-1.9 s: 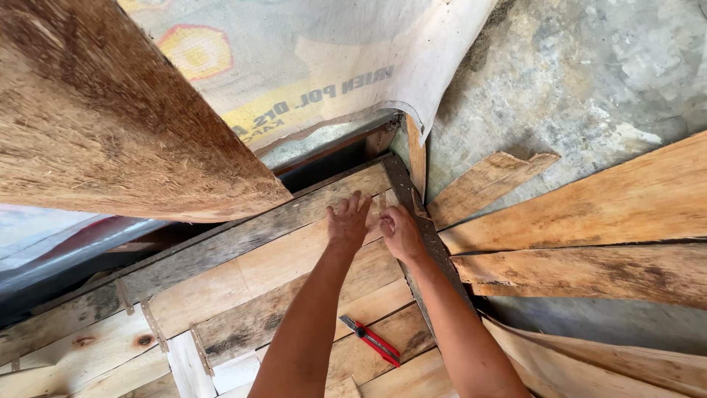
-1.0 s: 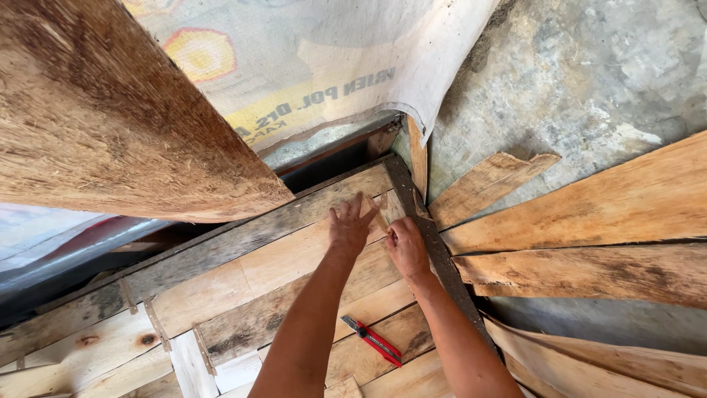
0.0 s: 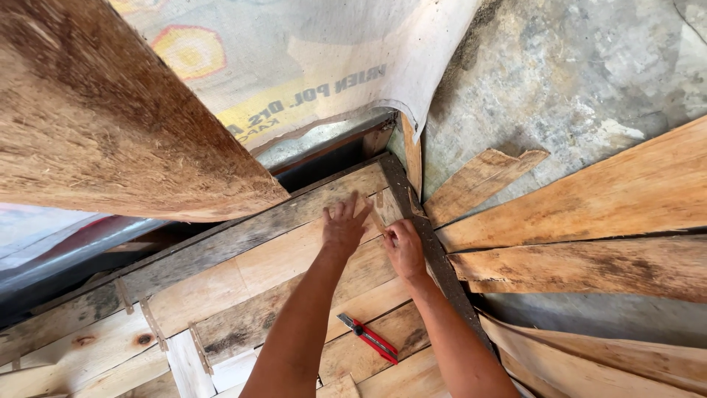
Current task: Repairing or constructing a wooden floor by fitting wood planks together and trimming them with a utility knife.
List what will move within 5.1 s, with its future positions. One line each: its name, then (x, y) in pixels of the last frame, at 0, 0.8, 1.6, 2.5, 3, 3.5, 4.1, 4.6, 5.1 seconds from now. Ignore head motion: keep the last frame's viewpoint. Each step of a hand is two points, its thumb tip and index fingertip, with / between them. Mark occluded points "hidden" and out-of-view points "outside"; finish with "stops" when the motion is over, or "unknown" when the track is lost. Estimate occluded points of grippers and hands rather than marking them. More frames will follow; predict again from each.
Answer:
short strip of brown paper tape: (376, 217) (377, 217) (362, 223) stops
left hand: (365, 230)/(370, 201) (357, 236)/(370, 209) (364, 245)/(371, 225) (354, 317)/(353, 300) (295, 378)/(291, 363) outside outside outside outside
right hand: (386, 236)/(388, 230) (385, 237)/(387, 222) (386, 244)/(387, 228) (364, 307)/(364, 286) (303, 382)/(309, 375) outside/(250, 387) outside outside/(233, 397) (290, 396)/(289, 388)

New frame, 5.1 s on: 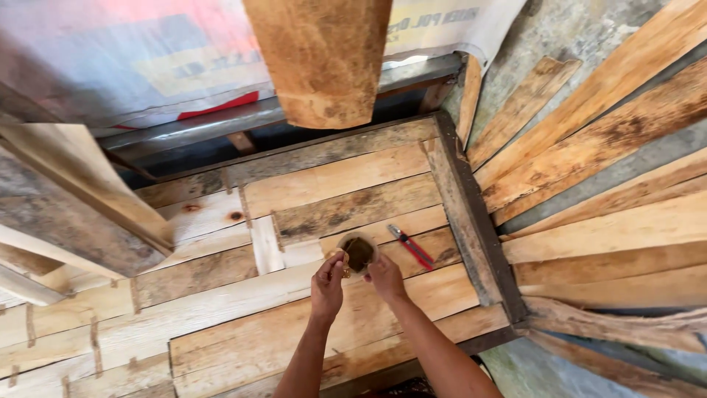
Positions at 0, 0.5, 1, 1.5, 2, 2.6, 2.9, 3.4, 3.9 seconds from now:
clear plastic cup of dark liquid: (357, 253) (364, 249) (375, 241) (399, 190) (414, 188) stops
curled length of brown paper tape: (339, 260) (381, 256) (327, 224) (338, 207) stops
short strip of brown paper tape: (425, 156) (425, 156) (425, 156) (425, 156) (425, 156) (425, 156) (433, 144) (431, 134) (431, 136)
left hand: (339, 262)/(343, 254) (369, 253)/(384, 255) (345, 222)/(340, 206) (366, 195)/(368, 190) (388, 186)/(387, 176) (428, 142)/(429, 135) (430, 138)/(432, 135) (423, 148)/(432, 137) (423, 147)/(433, 137)
right hand: (369, 263)/(366, 261) (392, 249)/(383, 247) (392, 234)/(390, 228) (416, 190)/(418, 184) (401, 196)/(408, 183) (450, 154)/(449, 146) (446, 152)/(444, 136) (448, 150)/(437, 127) (452, 132)/(452, 110)

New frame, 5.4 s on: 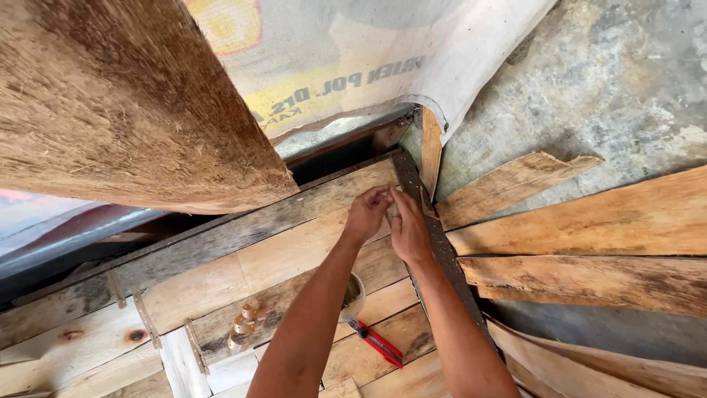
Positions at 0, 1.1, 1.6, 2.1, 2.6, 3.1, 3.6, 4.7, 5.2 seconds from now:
short strip of brown paper tape: (389, 192) (376, 199) (378, 199) (379, 197) (376, 195) (371, 194) (367, 193) stops
left hand: (390, 198)/(390, 187) (378, 200)/(378, 200) (378, 200)/(378, 198) (377, 196)/(379, 196) (372, 192)/(382, 198) (362, 191)/(375, 192) (354, 187)/(365, 188) (351, 186)/(360, 187) (349, 183)/(359, 185)
right hand: (400, 215)/(393, 188) (343, 306)/(345, 296) (389, 231)/(384, 201) (386, 230)/(385, 201) (381, 229)/(382, 201) (375, 238)/(375, 216) (340, 300)/(340, 291) (350, 274)/(348, 273) (342, 289)/(344, 281)

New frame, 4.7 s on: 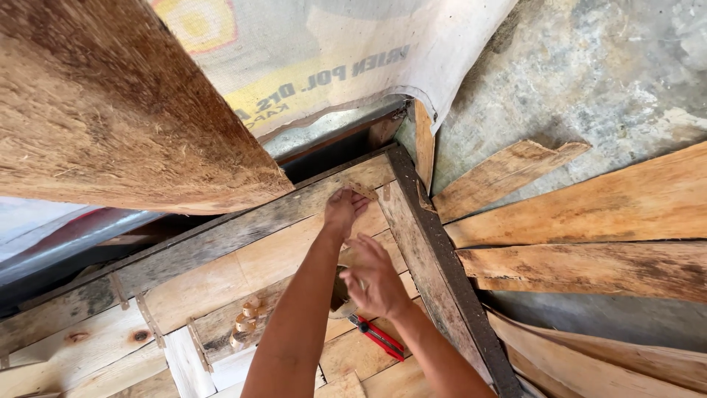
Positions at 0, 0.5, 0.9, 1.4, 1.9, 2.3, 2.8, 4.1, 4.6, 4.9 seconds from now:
short strip of brown paper tape: (361, 190) (360, 190) (363, 192) (361, 193) (352, 190) (344, 186) (343, 184) (383, 214) stops
left hand: (347, 188)/(356, 188) (345, 185)/(355, 187) (347, 187)/(357, 189) (346, 189)/(354, 189) (339, 186)/(356, 189) (330, 181)/(353, 179) (336, 180)/(357, 187) (374, 221)/(377, 204) stops
right hand: (347, 276)/(345, 275) (340, 291)/(342, 282) (377, 220)/(376, 199) (375, 222)/(376, 198) (360, 215)/(358, 186) (356, 208)/(352, 180) (350, 200)/(346, 178) (401, 240)/(405, 208) (405, 230)/(409, 207) (403, 228)/(408, 205)

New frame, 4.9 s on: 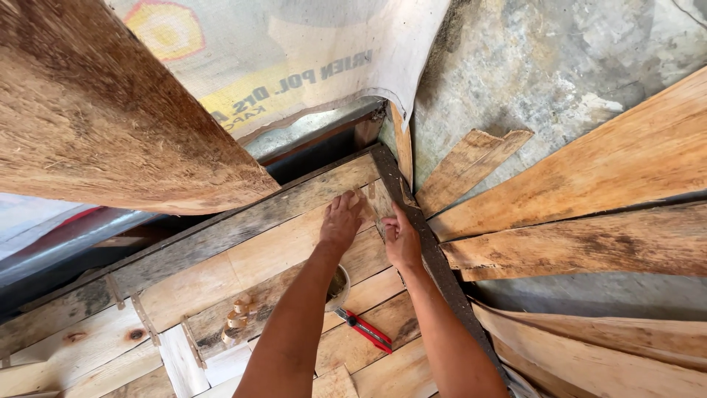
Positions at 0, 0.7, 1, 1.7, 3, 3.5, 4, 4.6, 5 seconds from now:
narrow gray weathered wood strip: (381, 200) (406, 277) (406, 275) (404, 276) (404, 276) (405, 276) (383, 205) (401, 266) (400, 264)
left hand: (363, 223)/(363, 198) (362, 223)/(363, 199) (361, 222)/(365, 204) (360, 222)/(368, 205) (362, 238)/(373, 215) (363, 241)/(377, 221) (364, 246)/(377, 229) (366, 241)/(363, 238) (359, 232)/(363, 198)
right hand: (389, 223)/(393, 202) (377, 227)/(378, 223) (380, 230)/(380, 228) (381, 233)/(381, 230) (382, 237)/(379, 233) (389, 240)/(386, 231) (379, 247)/(379, 229) (375, 222)/(385, 220) (375, 227)/(389, 214)

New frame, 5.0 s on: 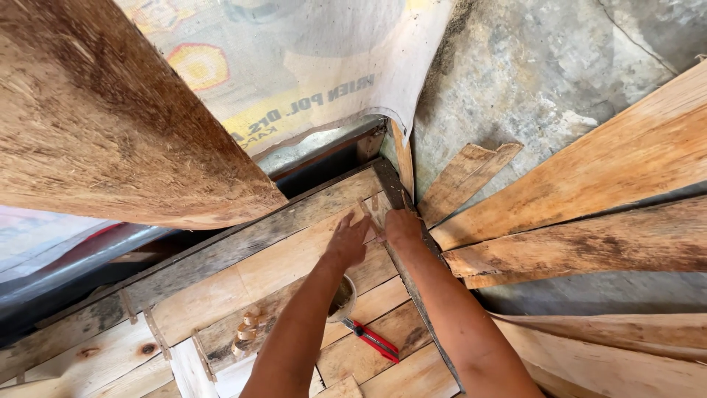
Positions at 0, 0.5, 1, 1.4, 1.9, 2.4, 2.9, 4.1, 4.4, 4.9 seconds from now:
narrow gray weathered wood strip: (404, 279) (406, 279) (389, 218) stops
left hand: (364, 248)/(367, 215) (358, 247)/(375, 223) (357, 241)/(374, 224) (365, 238)/(368, 212) (369, 252)/(372, 217) (370, 249)/(361, 206) (366, 233)/(365, 204) (363, 257)/(381, 234) (363, 254)/(370, 228) (364, 252)/(370, 230)
right hand: (379, 242)/(393, 229) (382, 245)/(394, 234) (383, 250)/(382, 225) (376, 257)/(385, 230) (376, 249)/(377, 224) (374, 251)/(376, 225) (404, 258)/(382, 231) (405, 265)/(384, 239) stops

